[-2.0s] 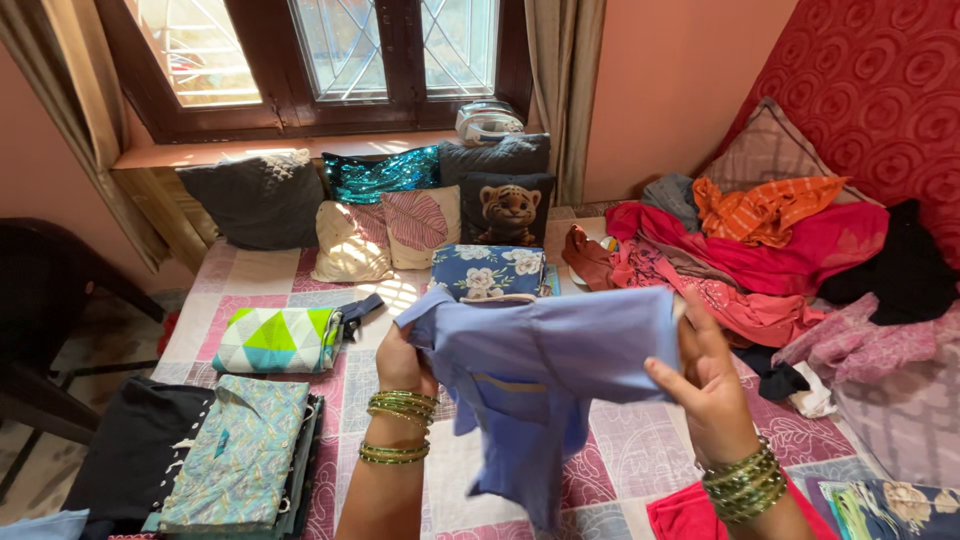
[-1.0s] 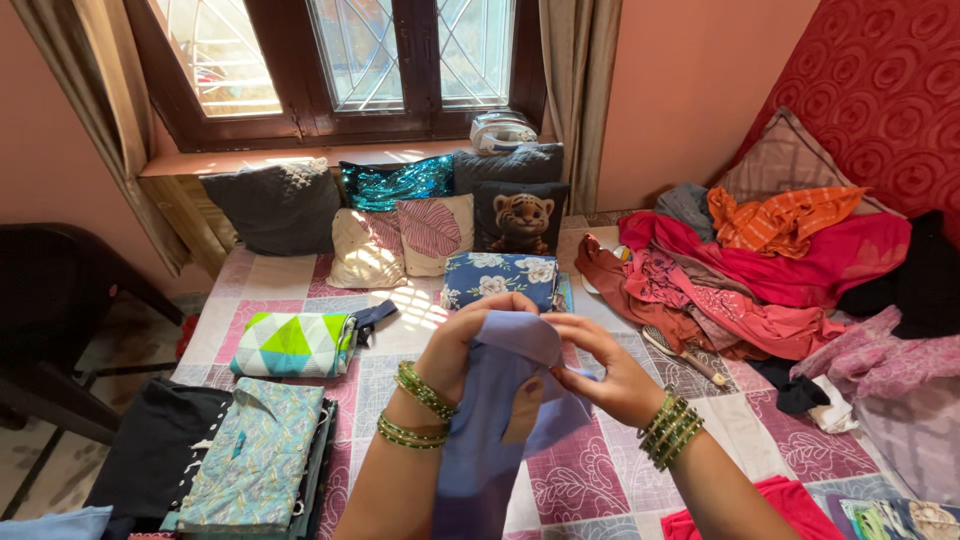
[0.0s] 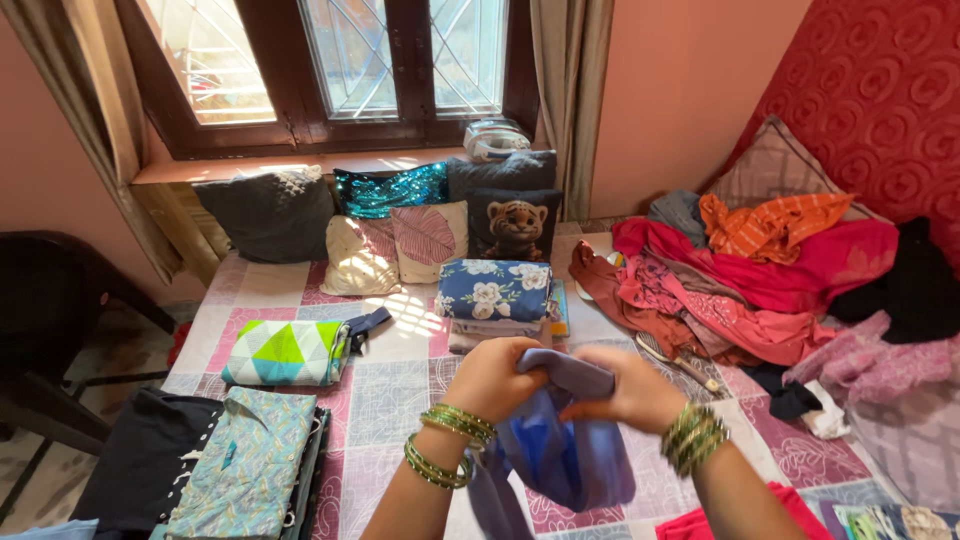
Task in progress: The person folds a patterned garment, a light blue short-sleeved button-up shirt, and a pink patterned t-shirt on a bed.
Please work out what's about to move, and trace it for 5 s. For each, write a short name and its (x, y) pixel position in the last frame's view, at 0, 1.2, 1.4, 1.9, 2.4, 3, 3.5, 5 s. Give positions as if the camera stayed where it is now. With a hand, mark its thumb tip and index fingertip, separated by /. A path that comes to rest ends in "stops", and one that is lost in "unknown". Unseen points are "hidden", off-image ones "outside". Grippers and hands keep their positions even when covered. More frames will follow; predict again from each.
light blue short-sleeved button-up shirt: (552, 432) (566, 440) (559, 437) (563, 442) (577, 442) (556, 422) (540, 399) (518, 386)
left hand: (545, 376)/(548, 359) (553, 411)/(542, 377) (538, 402)/(529, 388) (559, 415)/(559, 384) (551, 383)/(593, 384) (554, 380)/(566, 347) (523, 336)/(537, 326) (485, 305)/(491, 304)
right hand: (569, 416)/(566, 382) (601, 388)/(584, 376) (602, 378)/(583, 368) (605, 383)/(586, 374) (607, 383)/(578, 377) (586, 379)/(584, 368) (626, 354)/(625, 345) (655, 336)/(653, 323)

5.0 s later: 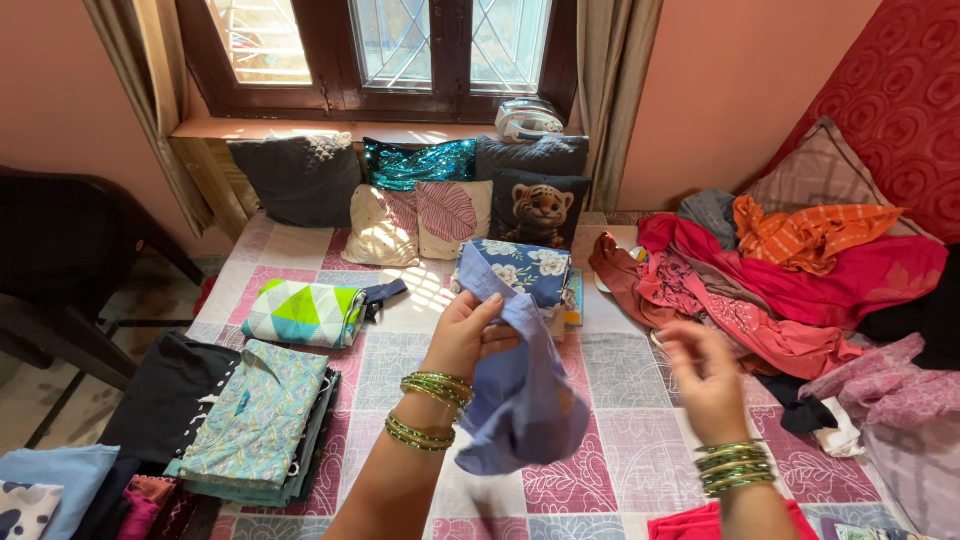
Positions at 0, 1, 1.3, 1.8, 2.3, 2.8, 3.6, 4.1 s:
light blue short-sleeved button-up shirt: (522, 382) (551, 361) (594, 353) (592, 395) (604, 398) (605, 400) (572, 376) (576, 372)
left hand: (496, 298)/(503, 299) (486, 307)/(472, 310) (511, 322)/(500, 310) (544, 328)/(543, 306) (567, 371)/(541, 324) (534, 315)/(533, 299) (510, 323)/(499, 305) (529, 369)/(531, 328)
right hand: (668, 347)/(667, 334) (624, 354)/(631, 333) (667, 323)/(671, 322) (613, 364)/(643, 302) (637, 357)/(634, 329) (667, 348)/(660, 313) (656, 362)/(655, 329) (652, 348)/(655, 333)

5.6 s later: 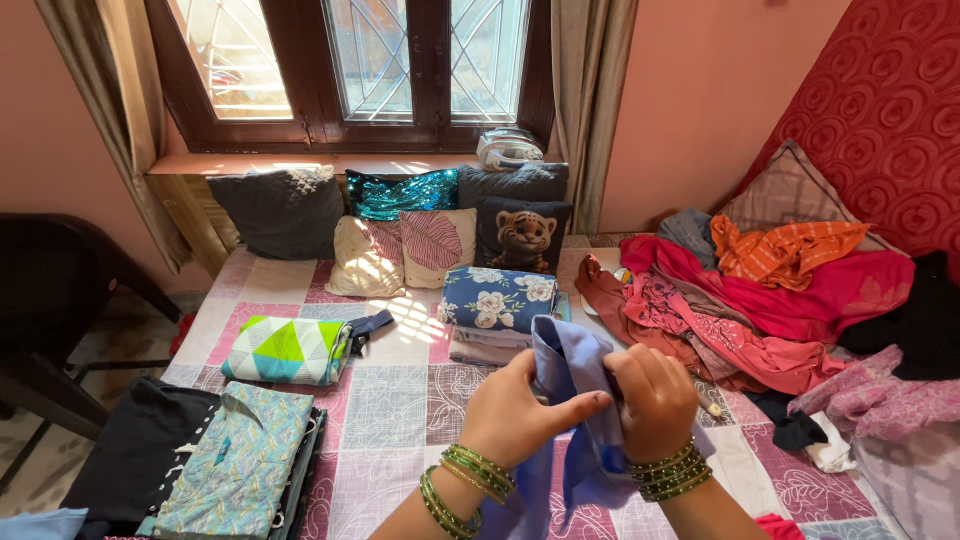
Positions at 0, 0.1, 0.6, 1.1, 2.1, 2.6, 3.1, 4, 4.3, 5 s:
light blue short-sleeved button-up shirt: (573, 428) (567, 434) (564, 420) (568, 441) (522, 452) (522, 452) (520, 449) (514, 466) stops
left hand: (600, 405)/(549, 377) (586, 395)/(566, 376) (537, 394)/(525, 377) (500, 437)/(491, 433) (436, 448)/(421, 430) (443, 537)/(443, 532) (451, 495)/(469, 514) (489, 529)/(486, 523) (491, 539)/(484, 537) (511, 534)/(509, 531)
right hand: (610, 373)/(613, 365) (610, 367)/(610, 354) (626, 385)/(631, 373) (630, 452)/(632, 441) (590, 433)/(585, 420) (616, 512)/(628, 498) (595, 508)/(602, 506) (546, 529)/(557, 521) (550, 537)/(554, 535) outside

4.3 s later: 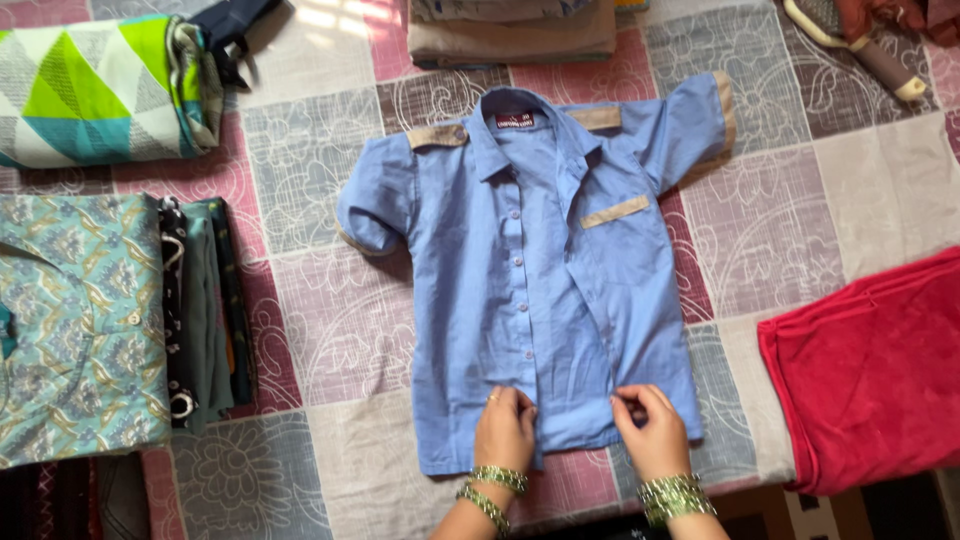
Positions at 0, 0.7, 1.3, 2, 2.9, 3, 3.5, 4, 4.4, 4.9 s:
left hand: (532, 408)/(522, 407) (558, 396)/(555, 391) (560, 388)/(555, 395) (565, 394)/(562, 396) (562, 396)/(560, 392) (561, 397)/(561, 395) (561, 389)/(559, 391) (555, 389)/(557, 392) (494, 425)/(495, 399) (460, 451)/(433, 401)
right hand: (614, 401)/(618, 394) (581, 404)/(578, 396) (584, 406)/(583, 398) (584, 399)/(586, 392) (580, 400)/(573, 399) (576, 400)/(575, 395) (568, 398)/(572, 396) (575, 399)/(569, 397) (662, 407)/(667, 377) (680, 408)/(688, 387)

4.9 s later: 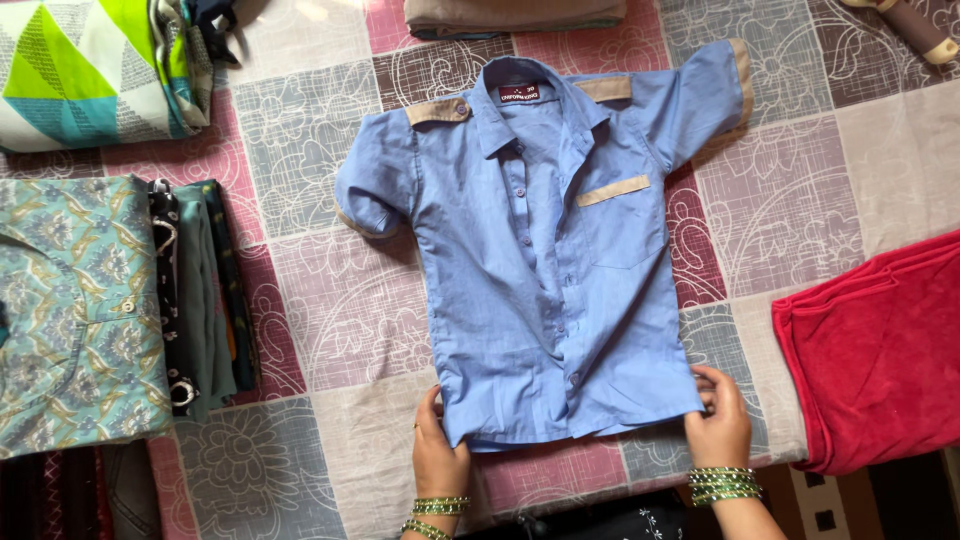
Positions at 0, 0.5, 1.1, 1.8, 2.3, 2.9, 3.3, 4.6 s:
light blue short-sleeved button-up shirt: (550, 261) (551, 310) (551, 305) (554, 296) (550, 300) (553, 305) stops
left hand: (463, 436)/(435, 388) (488, 510)/(459, 460) (514, 217)/(531, 196) (526, 230)/(529, 197) (559, 442)/(571, 405) (519, 256)/(518, 245) (534, 231)/(529, 230) (534, 235)/(534, 237)
right hand: (686, 393)/(695, 372) (705, 470)/(693, 436) (571, 223)/(592, 214) (568, 232)/(560, 226) (589, 309)/(579, 288) (537, 240)/(556, 228) (548, 240)/(551, 238) (550, 243)/(550, 241)

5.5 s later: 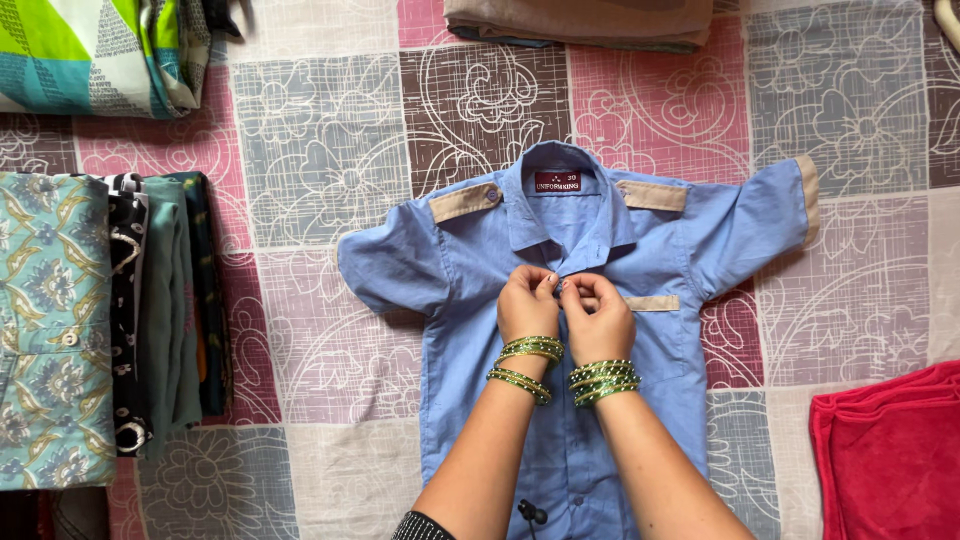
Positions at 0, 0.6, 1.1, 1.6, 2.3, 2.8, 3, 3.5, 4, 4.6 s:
light blue short-sleeved button-up shirt: (566, 364) (560, 364) (562, 358) (562, 358) (567, 352) (527, 293) (541, 298) outside (518, 270) (512, 306)
left hand: (550, 277)/(548, 284) (543, 274)/(516, 256) (507, 276)/(490, 229) (467, 453)/(428, 404) (474, 509)/(448, 482) (354, 390)/(350, 378) (328, 332)/(329, 333) outside (306, 371)/(306, 359) (331, 381)/(299, 369)
right hand: (569, 288)/(571, 287) (564, 285)/(571, 298) (589, 331)/(605, 272) (544, 452)/(544, 398) (485, 183)/(471, 168) (662, 135)/(683, 140) (738, 129)/(730, 125) unknown

